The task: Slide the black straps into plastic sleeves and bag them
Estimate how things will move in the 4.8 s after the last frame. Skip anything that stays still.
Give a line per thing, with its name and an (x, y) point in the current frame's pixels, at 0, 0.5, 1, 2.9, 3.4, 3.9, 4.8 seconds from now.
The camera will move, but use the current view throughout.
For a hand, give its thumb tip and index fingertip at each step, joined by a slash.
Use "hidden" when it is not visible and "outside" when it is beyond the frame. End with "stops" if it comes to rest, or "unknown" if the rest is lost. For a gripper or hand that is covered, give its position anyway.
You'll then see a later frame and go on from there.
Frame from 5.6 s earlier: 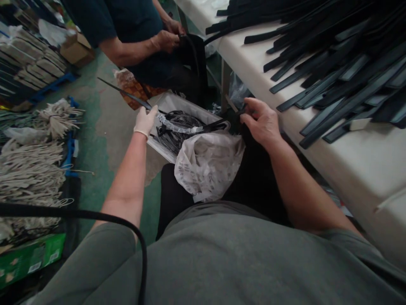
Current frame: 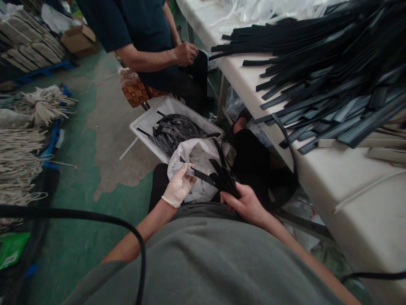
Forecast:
bunch of black straps: (227, 182) hidden hidden hidden (200, 165) (197, 181) (191, 174)
black strap: (203, 176) (217, 147) (204, 163) (198, 170) (187, 172) (184, 188) (181, 181)
clear plastic sleeve: (188, 169) (148, 130) (200, 179) (185, 160) (157, 156) (144, 188) (149, 180)
left hand: (187, 163)/(188, 164) (146, 121)/(154, 124) (213, 178)/(214, 179) (193, 162)/(195, 165) (178, 166)/(184, 164) (166, 181)/(172, 182) (170, 176)/(180, 177)

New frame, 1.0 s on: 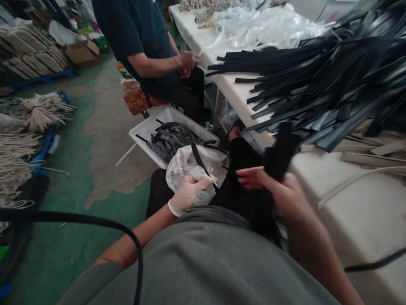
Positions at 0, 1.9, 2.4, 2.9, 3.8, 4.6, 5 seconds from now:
bunch of black straps: hidden hidden (198, 167) (195, 184) (189, 177) (201, 176) (205, 171)
black strap: (202, 164) (196, 173) (186, 173) (182, 190) (180, 183) (191, 183) (192, 180)
clear plastic sleeve: (198, 180) (184, 164) (158, 158) (143, 191) (149, 182) (163, 180) (166, 178)
left hand: (210, 178)/(211, 180) (191, 166)/(193, 168) (179, 167)/(183, 167) (165, 183)/(170, 185) (170, 178)/(179, 179) (182, 177)/(189, 178) (183, 175)/(190, 174)

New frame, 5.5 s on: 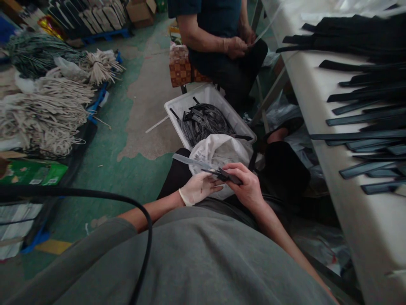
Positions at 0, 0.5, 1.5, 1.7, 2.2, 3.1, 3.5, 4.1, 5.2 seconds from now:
bunch of black straps: (231, 177) (247, 173) (300, 149) (285, 153) (264, 156) (300, 149) (316, 135) (288, 157) (255, 163)
black strap: (213, 172) (208, 173) (235, 172) (226, 182) (222, 181) (234, 165) (208, 96) hidden hidden
clear plastic sleeve: (193, 163) (201, 167) (224, 189) (218, 191) (216, 188) (222, 188) (218, 119) hidden hidden
left hand: (214, 171)/(219, 172) (201, 162)/(212, 167) (213, 180)/(217, 176) (223, 177)/(226, 180) (233, 162)/(233, 168) (215, 168)/(215, 180) (208, 89)/(200, 85) (217, 158)/(217, 159) (217, 170)/(217, 172)
right hand: (226, 178)/(222, 175) (232, 183)/(230, 182) (275, 155)/(261, 145) (265, 161)/(251, 159) (248, 166)/(240, 157) (278, 154)/(271, 151) (290, 138)/(293, 133) (269, 162)/(264, 161) (243, 170)/(239, 162)

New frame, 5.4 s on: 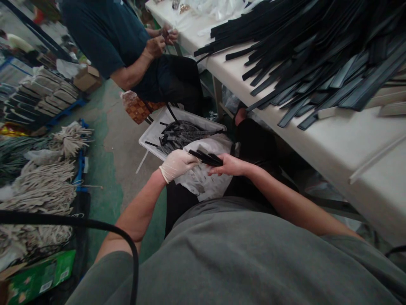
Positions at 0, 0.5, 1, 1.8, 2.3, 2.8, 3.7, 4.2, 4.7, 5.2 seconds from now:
bunch of black straps: (211, 159) (208, 162) (204, 159) (215, 155) (223, 174) (219, 176) (216, 177) (213, 170) (198, 169) (207, 178)
black strap: hidden hidden hidden hidden hidden hidden (205, 173) (203, 172) (188, 176) (194, 184)
clear plastic sleeve: (200, 165) (183, 146) (170, 154) (197, 178) (195, 165) (193, 165) (192, 166) (184, 163) (165, 171) (161, 182)
left hand: (197, 164)/(198, 164) (171, 136)/(172, 136) (162, 142)/(164, 140) (201, 167)/(204, 170) (196, 159)/(201, 163) (196, 163)/(203, 161) (199, 169)/(203, 168) (201, 169)/(205, 171) (178, 174)/(185, 172) (177, 179)/(186, 178)
right hand: (209, 174)/(205, 168) (207, 180)/(209, 180) (202, 175)/(211, 176) (212, 160)/(214, 169) (219, 184)/(228, 193) (217, 185)/(223, 191) (215, 184)/(211, 174) (211, 176)/(217, 182) (195, 178)/(202, 183) (201, 185)/(210, 189)

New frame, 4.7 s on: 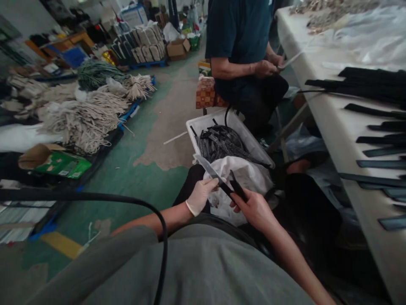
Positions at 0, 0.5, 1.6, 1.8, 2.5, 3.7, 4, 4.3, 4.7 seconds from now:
bunch of black straps: (239, 189) (242, 204) (253, 206) (256, 195) (271, 234) (348, 196) (374, 190) (339, 182) (307, 196)
black strap: (225, 187) (224, 198) (238, 201) (235, 196) (213, 202) (268, 201) (236, 173) (237, 129) hidden
clear plastic sleeve: (207, 167) (196, 173) (211, 174) (212, 175) (210, 196) (239, 210) (222, 153) (245, 136) hidden
left hand: (218, 179)/(222, 181) (213, 182)/(218, 186) (230, 189)/(234, 193) (230, 189)/(233, 193) (203, 161)/(210, 162) (248, 215)/(243, 223) (227, 130)/(228, 139) (233, 135)/(229, 132) (241, 200)/(235, 200)
right hand: (231, 195)/(233, 204) (232, 205)/(237, 215) (242, 207)/(245, 216) (247, 197)/(244, 201) (251, 240)/(247, 242) (314, 193)/(308, 190) (330, 177)/(326, 173) (314, 178)/(321, 169) (292, 194)/(289, 187)

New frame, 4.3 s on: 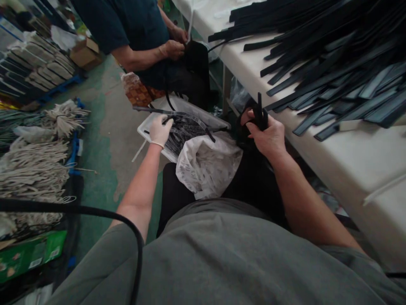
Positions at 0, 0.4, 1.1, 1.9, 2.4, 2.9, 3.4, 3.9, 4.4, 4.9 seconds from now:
bunch of black straps: (261, 117) (249, 141) (227, 153) (221, 144) (205, 155) (219, 141) (223, 134) (222, 132) (222, 159) (209, 179)
clear plastic sleeve: hidden hidden (201, 161) (183, 139) (177, 127) (202, 138) (211, 144) (212, 143) (131, 151) (169, 176)
left hand: (174, 122)/(170, 121) (215, 172)/(210, 175) (189, 154)/(191, 151) (164, 119)/(170, 121) (145, 97)/(154, 95) (197, 160)/(197, 159) (208, 173)/(211, 170) (215, 188)/(213, 190) (84, 141)/(88, 142) (180, 171)/(183, 176)
right hand: (245, 124)/(247, 113) (239, 146)/(236, 141) (214, 164)/(207, 157) (205, 159)/(203, 149) (193, 169)/(196, 168) (203, 148)/(207, 151) (209, 141)/(212, 145) (209, 138)/(211, 142) (217, 153)/(214, 160) (204, 187)/(210, 195)

